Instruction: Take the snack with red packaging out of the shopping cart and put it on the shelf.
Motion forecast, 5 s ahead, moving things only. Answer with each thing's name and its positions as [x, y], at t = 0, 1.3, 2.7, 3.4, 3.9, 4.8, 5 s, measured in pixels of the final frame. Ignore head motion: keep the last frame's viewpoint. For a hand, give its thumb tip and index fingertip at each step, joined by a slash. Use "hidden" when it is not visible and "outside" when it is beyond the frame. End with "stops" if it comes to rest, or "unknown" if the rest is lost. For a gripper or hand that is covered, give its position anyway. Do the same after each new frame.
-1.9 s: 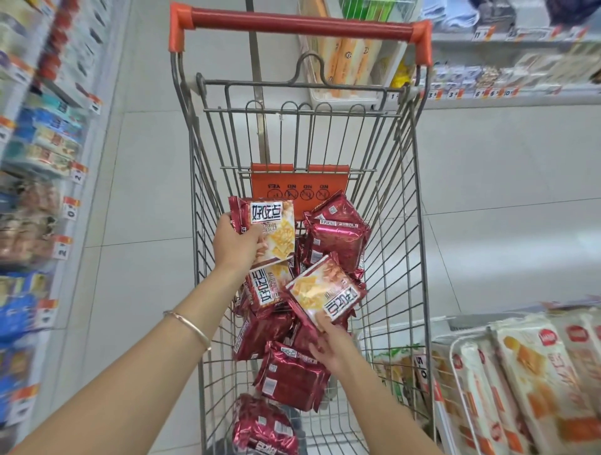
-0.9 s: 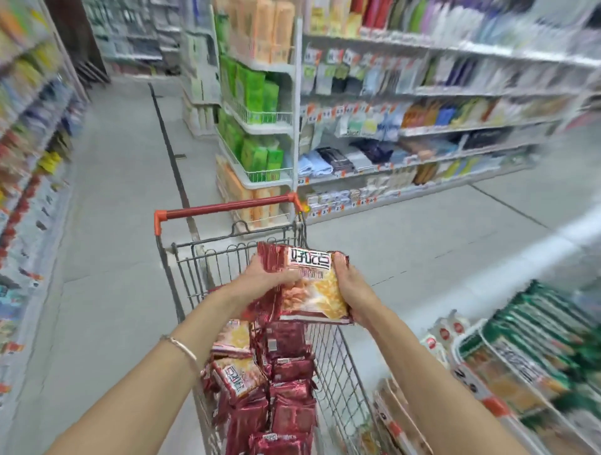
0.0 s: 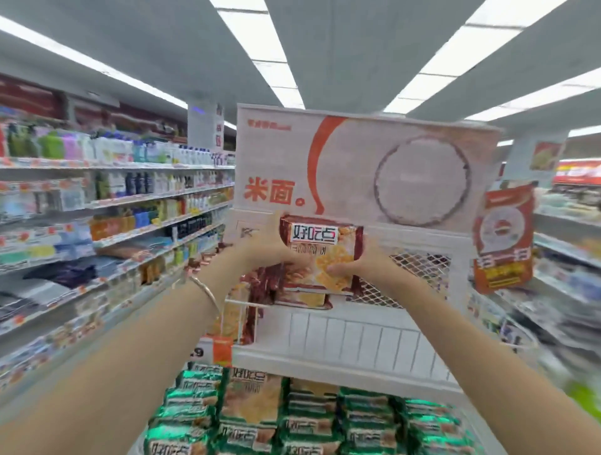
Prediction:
red biscuit packet: [319, 255] [300, 303] stops
left hand: [317, 264]/[295, 214] [245, 257]/[240, 247] outside outside outside outside outside
right hand: [327, 277]/[329, 250] [295, 250]/[297, 237] outside outside outside outside outside

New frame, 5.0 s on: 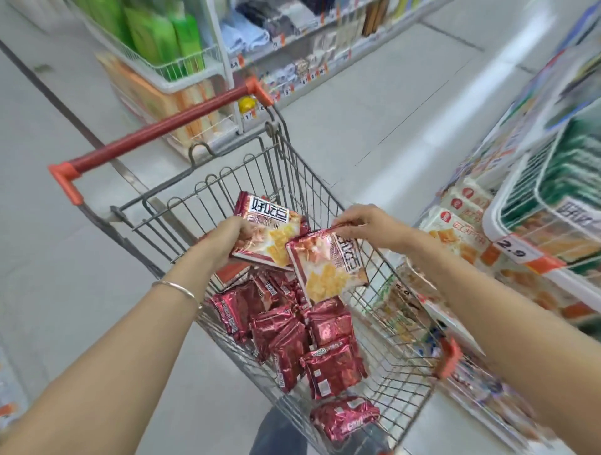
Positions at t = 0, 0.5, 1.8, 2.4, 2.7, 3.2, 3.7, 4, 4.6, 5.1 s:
red biscuit packet: [266, 231] [357, 249] hidden outside outside outside outside outside hidden hidden
red biscuit packet: [327, 265] [384, 221] hidden outside outside stops
left hand: [250, 241]/[255, 237] [388, 202]/[366, 222] unknown
right hand: [339, 233]/[334, 231] [388, 171]/[390, 147] unknown

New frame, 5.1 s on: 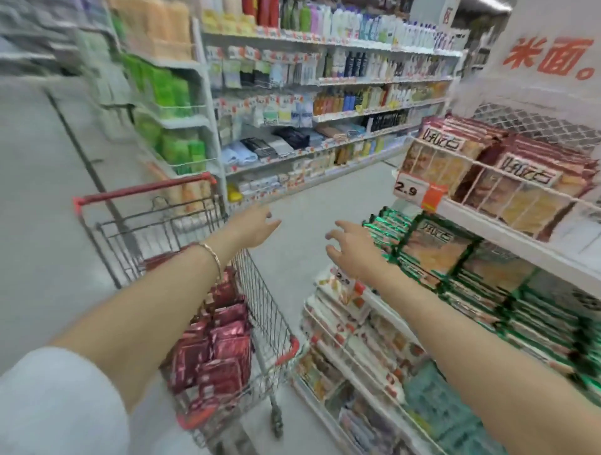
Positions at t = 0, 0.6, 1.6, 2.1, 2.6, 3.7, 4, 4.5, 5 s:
red biscuit packet: hidden [229, 349] [229, 349] [217, 317] [186, 313] [188, 293] [176, 288] [178, 236] [304, 201]
red biscuit packet: [221, 377] [221, 377] [221, 377] [221, 377] [221, 377] [210, 271] [193, 267] [199, 229] [313, 173]
left hand: [279, 220]/[270, 211] [177, 286]/[173, 294] [187, 310]/[188, 318] [208, 299]/[208, 308] [181, 305]/[175, 310] [179, 266]/[169, 281] [175, 257]/[175, 276] [194, 214]/[199, 229] [299, 161]/[304, 168]
right hand: [328, 247]/[328, 237] [231, 316]/[234, 316] [239, 352]/[240, 341] [208, 341]/[212, 323] [230, 380]/[252, 366] [208, 285]/[218, 276] [177, 255]/[188, 264] [190, 219]/[219, 226] [314, 163]/[321, 170]

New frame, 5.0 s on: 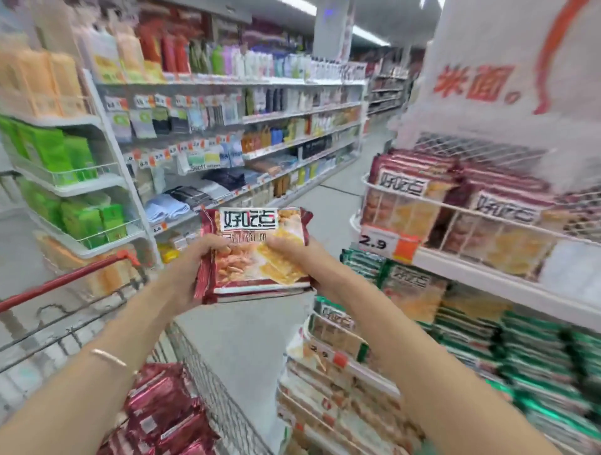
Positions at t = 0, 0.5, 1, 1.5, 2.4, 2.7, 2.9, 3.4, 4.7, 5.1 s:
red biscuit packet: [254, 295] [583, 196] outside [578, 196] hidden hidden hidden hidden hidden hidden
red biscuit packet: [257, 251] [580, 138] [572, 225] [546, 237] [547, 219] [547, 219] [547, 219] hidden hidden hidden
left hand: [235, 249]/[245, 252] [590, 128]/[587, 123] [572, 209]/[583, 178] [560, 201]/[549, 193] [458, 189]/[424, 176] [304, 272]/[278, 256] [225, 328]/[205, 322] [102, 427]/[88, 444] outside outside
right hand: [257, 246]/[266, 242] outside outside outside/[590, 234] [533, 209]/[532, 182] [392, 286]/[391, 242] [305, 336]/[302, 291] [183, 434]/[190, 411] outside outside

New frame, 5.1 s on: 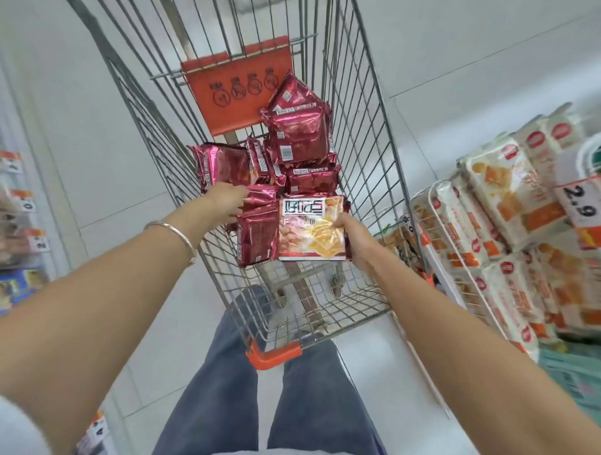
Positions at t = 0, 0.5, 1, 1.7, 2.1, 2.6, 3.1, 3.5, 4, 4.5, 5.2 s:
red biscuit packet: [313, 228] [248, 189] [241, 198] [252, 178] [242, 183] [251, 199] [262, 187] hidden hidden hidden hidden
red biscuit packet: [310, 216] [310, 216] [307, 217] [318, 182] [287, 166] [293, 185] [313, 158] [588, 38] hidden hidden outside
left hand: [248, 190]/[241, 195] [244, 171]/[220, 170] [237, 178]/[207, 182] [217, 136]/[206, 164] [230, 135]/[226, 162] [280, 171]/[251, 177] [308, 138]/[274, 160] outside unknown
right hand: [329, 226]/[324, 231] [336, 213]/[330, 213] [311, 232]/[324, 219] [332, 210]/[341, 190] [271, 160]/[269, 169] [278, 171]/[308, 147] [318, 161]/[333, 155] outside unknown

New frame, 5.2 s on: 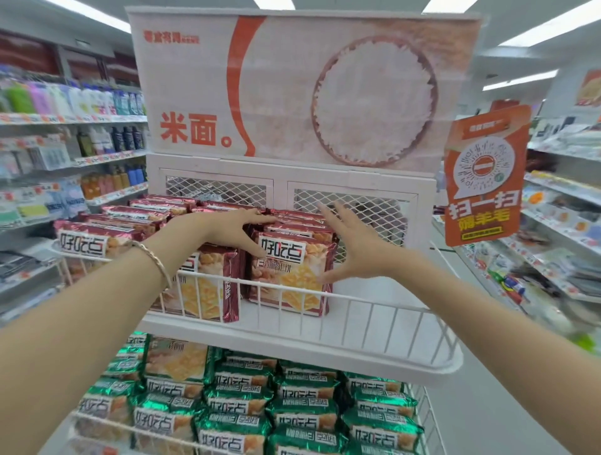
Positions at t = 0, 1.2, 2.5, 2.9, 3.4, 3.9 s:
left hand: [267, 255]/[278, 215] outside outside outside outside outside
right hand: [314, 284]/[319, 204] outside outside outside outside outside

